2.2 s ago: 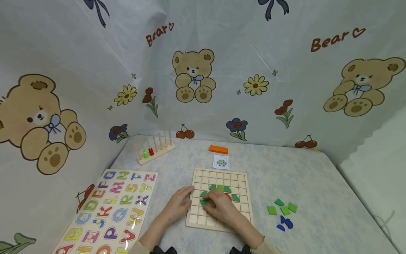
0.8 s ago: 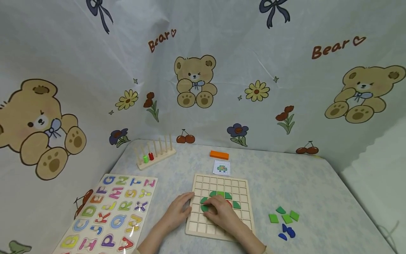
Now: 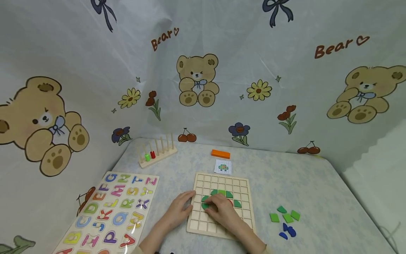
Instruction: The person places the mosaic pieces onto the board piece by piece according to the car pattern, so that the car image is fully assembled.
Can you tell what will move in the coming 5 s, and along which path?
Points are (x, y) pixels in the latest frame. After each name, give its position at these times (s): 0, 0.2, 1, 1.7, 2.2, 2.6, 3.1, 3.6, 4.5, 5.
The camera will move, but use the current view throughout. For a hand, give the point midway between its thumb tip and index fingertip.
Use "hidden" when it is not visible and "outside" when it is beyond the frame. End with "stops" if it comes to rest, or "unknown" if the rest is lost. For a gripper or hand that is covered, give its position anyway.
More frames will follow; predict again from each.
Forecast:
light green square tile: (275, 217) (275, 217) (275, 217) (275, 217) (275, 217) (275, 217) (274, 217) (274, 212) (247, 200) (227, 198)
right hand: (207, 208) (207, 208) (206, 206) (220, 196) (275, 201) (281, 214) (279, 217) (279, 213) (251, 201) (230, 200)

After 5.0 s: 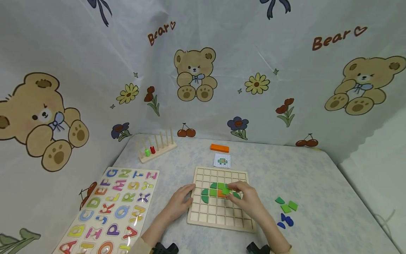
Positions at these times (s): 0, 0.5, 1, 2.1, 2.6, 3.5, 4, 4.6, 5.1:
light green square tile: (226, 190) (215, 195) (214, 199) stops
right hand: (229, 192) (219, 197) (217, 200) (215, 201) (215, 200) (288, 192) (298, 199) (299, 205) (298, 205)

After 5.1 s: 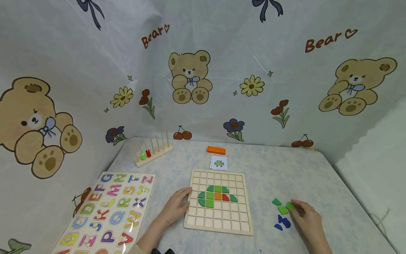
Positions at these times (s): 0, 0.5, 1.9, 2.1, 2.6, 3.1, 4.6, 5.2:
light green square tile: (290, 206) (286, 191) (226, 193) (223, 196) (219, 202) stops
right hand: (295, 206) (289, 191) (228, 195) (225, 197) (221, 203) stops

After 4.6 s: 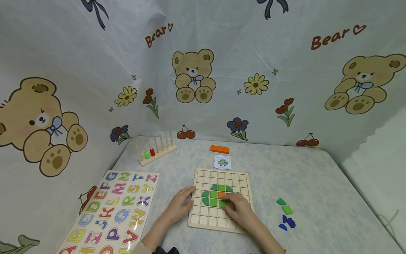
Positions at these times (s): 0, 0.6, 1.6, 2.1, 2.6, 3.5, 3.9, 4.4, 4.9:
light green square tile: (287, 210) (287, 210) (287, 210) (287, 209) (287, 208) (274, 192) (249, 191) (236, 196) (232, 200)
right hand: (224, 205) (225, 202) (294, 203) (291, 210) (291, 210) (279, 195) (252, 193) (239, 196) (235, 201)

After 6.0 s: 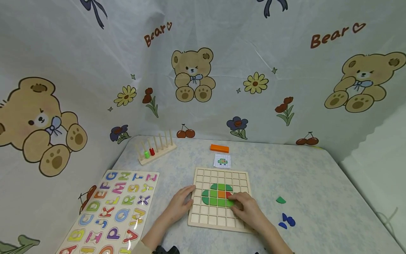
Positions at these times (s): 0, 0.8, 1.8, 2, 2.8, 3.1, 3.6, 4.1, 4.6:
dark green quarter-circle tile: (280, 200) (280, 200) (280, 200) (280, 200) (281, 200) (281, 199) (274, 192) (253, 192) (238, 199)
right hand: (232, 205) (232, 202) (284, 191) (284, 193) (282, 198) (282, 198) (275, 192) (253, 193) (240, 200)

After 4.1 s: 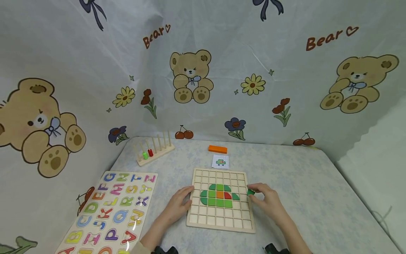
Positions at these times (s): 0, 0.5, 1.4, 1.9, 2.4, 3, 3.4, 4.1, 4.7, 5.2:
dark green quarter-circle tile: (251, 192) (237, 199) (236, 204) stops
right hand: (251, 193) (238, 200) (235, 205) (237, 204) (236, 205) (249, 198) (281, 203) (288, 216) (289, 217) (292, 221)

